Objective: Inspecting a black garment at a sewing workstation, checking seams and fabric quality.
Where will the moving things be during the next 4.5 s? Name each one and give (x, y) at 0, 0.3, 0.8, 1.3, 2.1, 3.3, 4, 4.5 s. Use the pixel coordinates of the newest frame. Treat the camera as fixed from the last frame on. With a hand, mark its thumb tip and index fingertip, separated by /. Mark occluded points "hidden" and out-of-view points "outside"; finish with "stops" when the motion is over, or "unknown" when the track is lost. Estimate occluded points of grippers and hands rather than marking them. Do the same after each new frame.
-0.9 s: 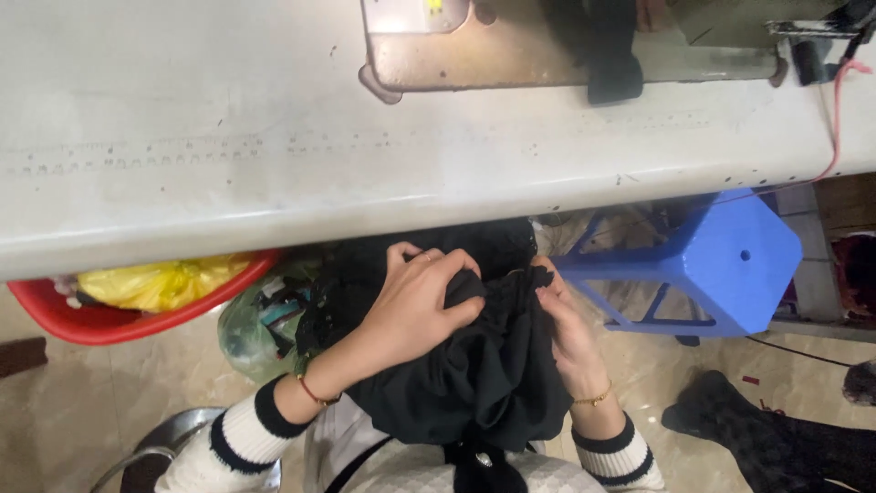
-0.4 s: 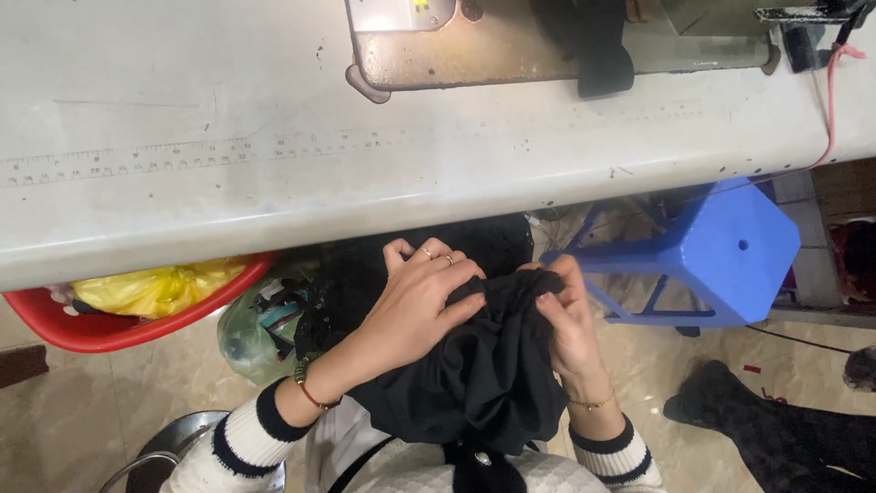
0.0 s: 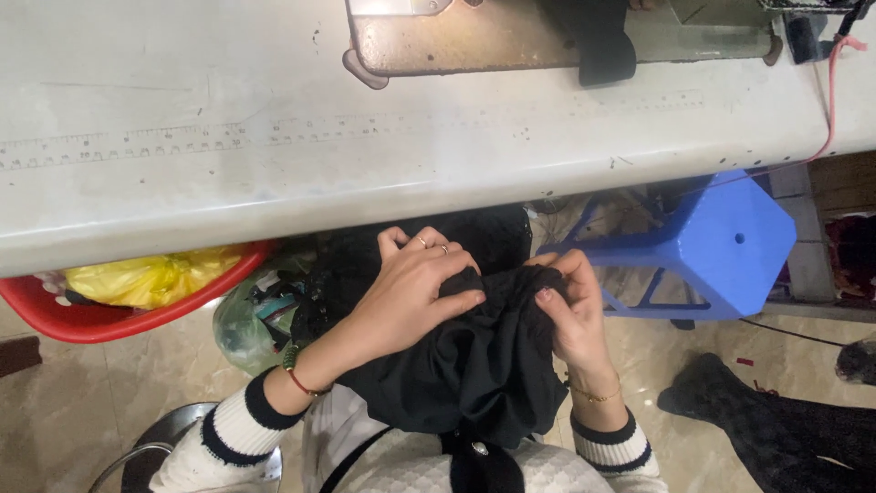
black garment: (471, 356) (472, 359) (475, 357) (472, 358) (470, 359) (476, 368) (474, 375) (482, 359)
left hand: (482, 301)/(471, 288) (479, 306)/(468, 295) (488, 310)/(484, 289) (475, 296)/(463, 300) (481, 304)/(481, 271) (463, 303)/(476, 289) (493, 317)/(470, 328) (445, 287)/(439, 311)
right hand: (537, 287)/(551, 284) (533, 293)/(549, 290) (532, 292)/(541, 286) (537, 282)/(551, 276) (520, 304)/(538, 303) (533, 321)/(536, 318) (519, 324)/(523, 297) (575, 328)/(581, 308)

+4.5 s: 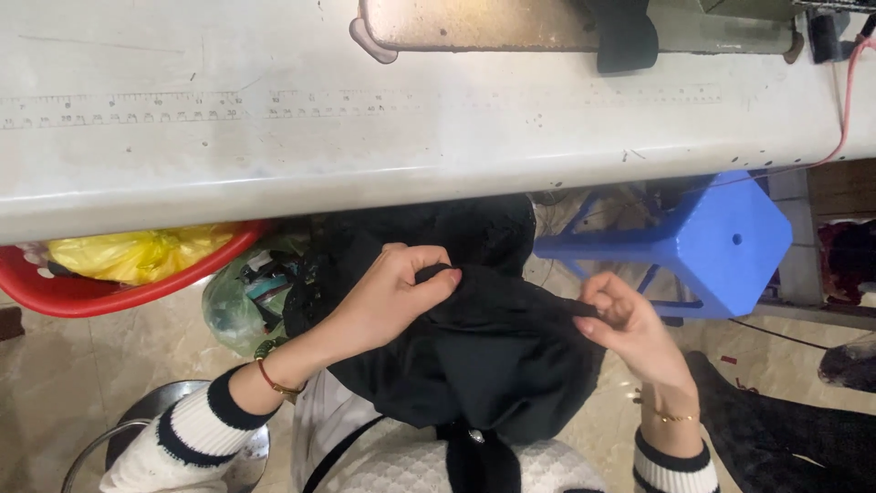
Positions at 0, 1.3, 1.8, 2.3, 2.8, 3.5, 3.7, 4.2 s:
black garment: (482, 351) (476, 360) (474, 368) stops
left hand: (449, 276)/(441, 301) (443, 316)/(454, 281) (449, 311)/(460, 283) (451, 299)/(460, 274) (460, 301)/(457, 295) (457, 307)/(462, 291) (454, 294)/(465, 273) (500, 327)/(486, 281)
right hand: (576, 323)/(582, 303) (516, 299)/(528, 306) (511, 317)/(529, 299) (500, 307)/(489, 295) (504, 310)/(483, 284) (501, 311)/(494, 298) (504, 307)/(503, 293) (516, 310)/(513, 299)

